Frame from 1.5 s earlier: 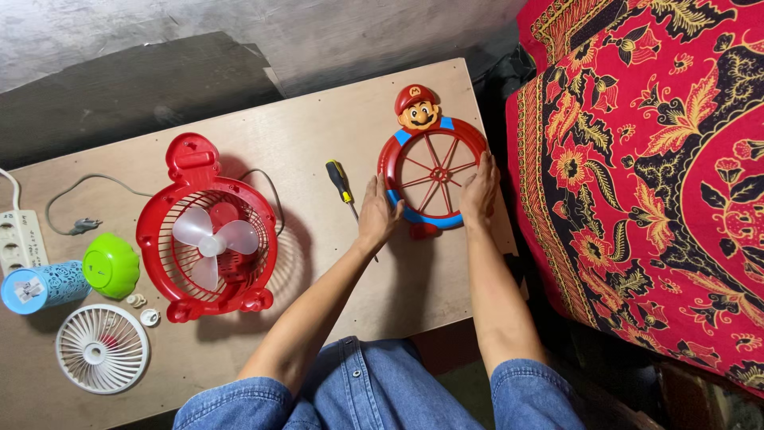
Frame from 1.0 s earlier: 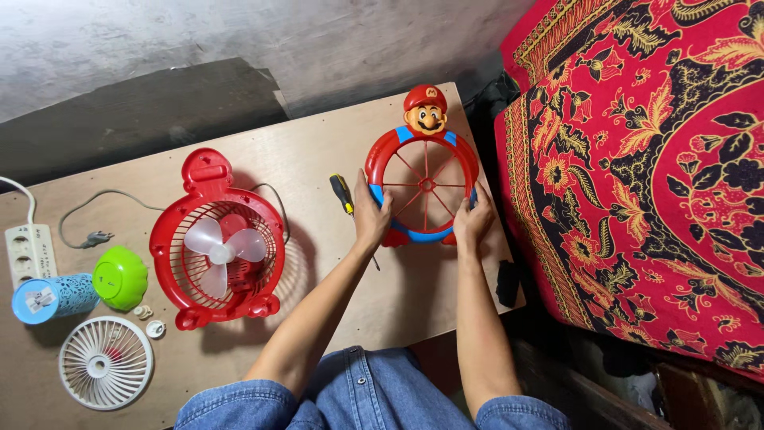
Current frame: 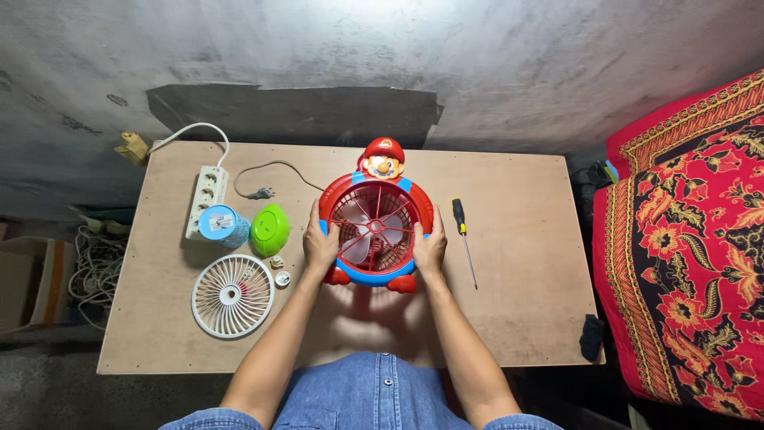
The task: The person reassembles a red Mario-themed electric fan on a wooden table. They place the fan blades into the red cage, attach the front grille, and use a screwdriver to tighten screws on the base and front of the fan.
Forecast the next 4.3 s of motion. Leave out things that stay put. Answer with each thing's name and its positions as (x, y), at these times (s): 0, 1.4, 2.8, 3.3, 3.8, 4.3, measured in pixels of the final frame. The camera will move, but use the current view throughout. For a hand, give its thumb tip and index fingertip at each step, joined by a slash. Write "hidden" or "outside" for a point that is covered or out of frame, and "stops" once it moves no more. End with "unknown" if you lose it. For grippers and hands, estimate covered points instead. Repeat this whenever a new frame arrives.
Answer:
red and blue Mario front grille: (376, 222) (371, 226) (373, 226) (376, 226) (400, 174) (405, 214)
red fan body with cage and blades: (375, 229) (370, 233) (373, 233) (376, 232) (393, 180) (399, 188)
left hand: (333, 222)/(313, 198) (331, 228)/(313, 207) (330, 218)/(320, 211) (333, 211)/(330, 206) (347, 195)/(347, 169) (347, 218)/(351, 190)
right hand: (418, 223)/(436, 205) (412, 221)/(424, 200) (416, 208)/(427, 202) (414, 206)/(415, 203) (444, 190)/(450, 167) (450, 215)/(455, 192)

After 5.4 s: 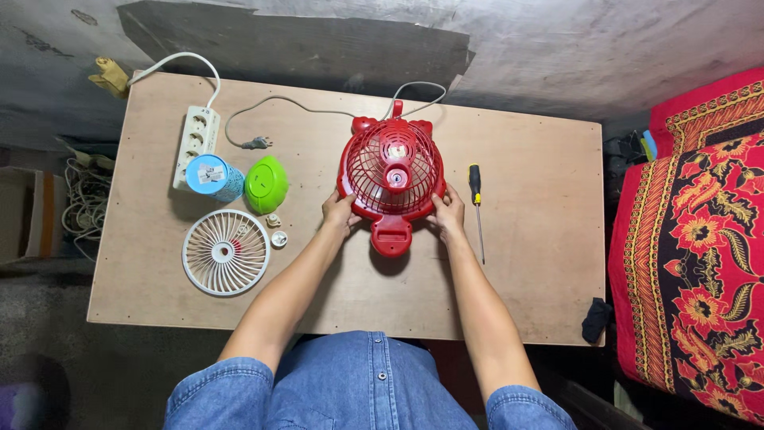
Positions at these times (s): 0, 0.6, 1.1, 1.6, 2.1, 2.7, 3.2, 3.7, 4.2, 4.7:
black and yellow screwdriver: (476, 201) (476, 201) (476, 186) (430, 205) (404, 224) (383, 255) (381, 284) (389, 296) (394, 269) (391, 273)
left hand: (352, 195)/(348, 185) (353, 194)/(340, 181) (367, 211)/(339, 194) (381, 227)/(369, 220) (380, 227)/(374, 219) (378, 232)/(376, 215) (401, 234)/(406, 223) (404, 234)/(407, 220) (408, 230)/(401, 216) (412, 242)/(402, 214)
right hand: (433, 193)/(443, 181) (447, 187)/(459, 175) (467, 183)/(477, 170) (431, 196)/(446, 179) (407, 212)/(421, 198) (393, 236)/(403, 206) (401, 239)/(396, 225) (397, 240)/(395, 213) (388, 218)/(409, 208) (392, 226)/(407, 216)

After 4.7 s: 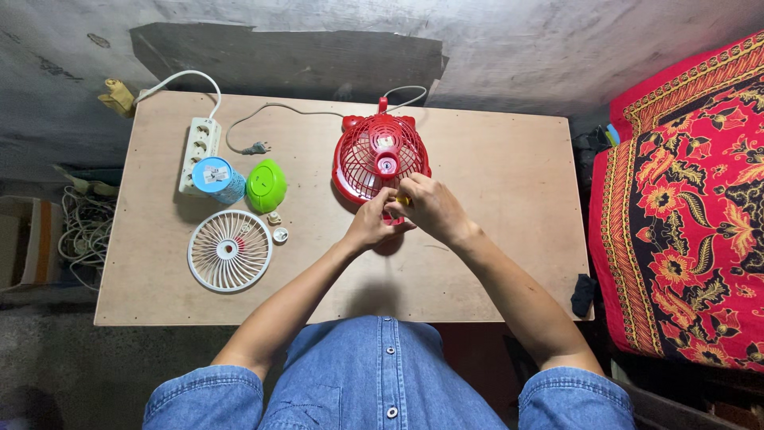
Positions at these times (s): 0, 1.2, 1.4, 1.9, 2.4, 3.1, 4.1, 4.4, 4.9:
right hand: (390, 207)/(404, 198) (400, 214)/(405, 202) (393, 211)/(413, 200) (394, 214)/(406, 199) (399, 213)/(402, 199) (396, 208)/(408, 196) (402, 217)/(390, 200) (397, 208)/(415, 197) (396, 207)/(410, 193)

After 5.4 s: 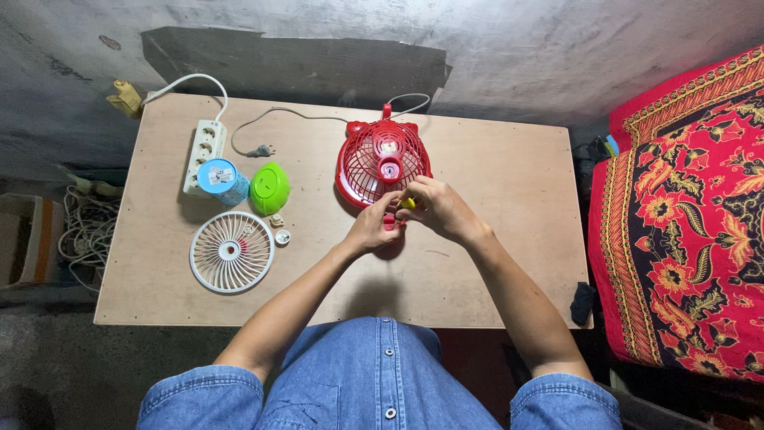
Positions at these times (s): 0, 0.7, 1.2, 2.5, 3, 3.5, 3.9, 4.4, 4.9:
black and yellow screwdriver: (406, 204) (405, 205) (403, 205) (404, 203) (399, 195) (338, 203) (336, 209) (336, 212) (353, 218)
left hand: (404, 225)/(403, 195) (407, 226)/(396, 207) (405, 228)/(395, 203) (400, 228)/(399, 217) (370, 198)/(380, 188) (316, 200)/(315, 175) (270, 199)/(274, 186) (277, 193)/(277, 189) (290, 175)/(293, 168)
right hand: (399, 214)/(411, 201) (394, 211)/(409, 200) (393, 211)/(410, 202) (393, 208)/(414, 202) (410, 207)/(421, 175) (346, 218)/(342, 197) (337, 219)/(339, 202) (338, 226)/(341, 207) (356, 237)/(361, 219)

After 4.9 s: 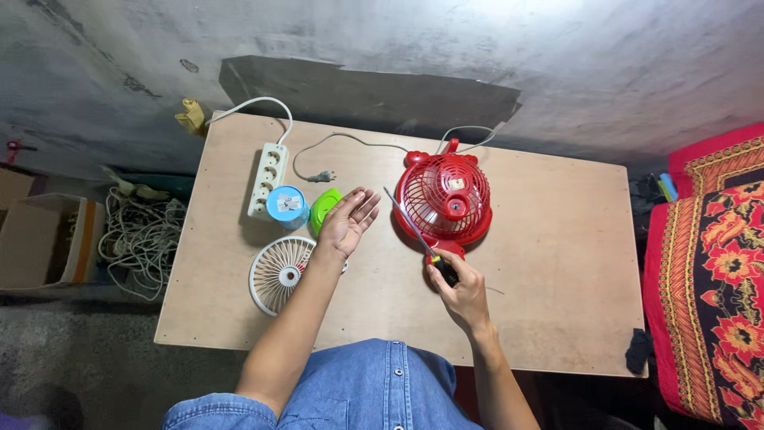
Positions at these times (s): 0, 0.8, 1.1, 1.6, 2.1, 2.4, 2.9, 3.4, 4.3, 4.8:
red fan body with cage and blades: (443, 203) (443, 203) (443, 203) (443, 203) (443, 203) (443, 203) (443, 203) (443, 203) (454, 183) (452, 191)
black and yellow screwdriver: (427, 248) (473, 257) (479, 258) (493, 249) (531, 222) (555, 216) (537, 232) (528, 231) (499, 214) (508, 210)
left hand: (357, 199)/(360, 191) (410, 203)/(413, 198) (415, 202)/(420, 197) (448, 205)/(453, 206) (455, 191)/(463, 189) (467, 193)/(467, 197) (451, 219)/(455, 181) (440, 214)/(452, 184) (481, 232)/(475, 210) (482, 230)/(485, 204)
right hand: (430, 268)/(434, 250) (478, 275)/(480, 257) (484, 274)/(484, 256) (499, 267)/(503, 245) (552, 235)/(550, 218) (579, 223)/(582, 209) (539, 233)/(544, 222) (525, 234)/(530, 222) (479, 215)/(504, 210) (501, 217)/(506, 205)

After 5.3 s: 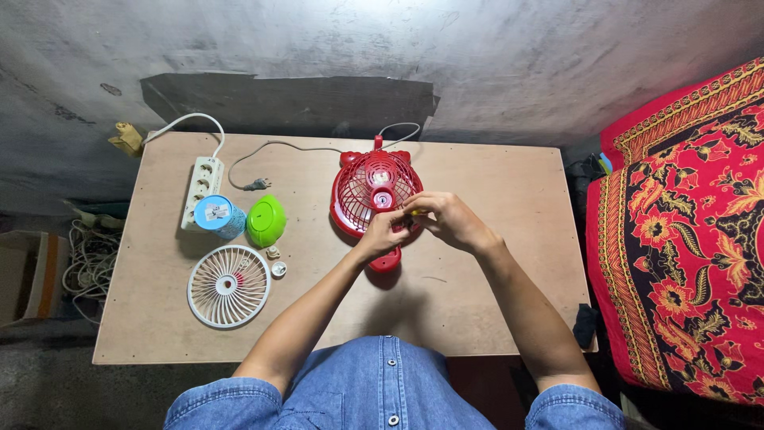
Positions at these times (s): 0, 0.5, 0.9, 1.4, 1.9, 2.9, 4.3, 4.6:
left hand: (410, 230)/(417, 216) (413, 229)/(414, 215) (411, 226)/(407, 214) (414, 228)/(409, 207) (416, 230)/(413, 206) (418, 222)/(422, 213) (420, 231)/(416, 199) (414, 225)/(413, 215)
right hand: (410, 223)/(404, 205) (410, 220)/(406, 201) (404, 214)/(418, 202) (408, 213)/(422, 203) (411, 216)/(415, 203) (417, 216)/(411, 194) (410, 212)/(421, 200) (412, 220)/(411, 193)

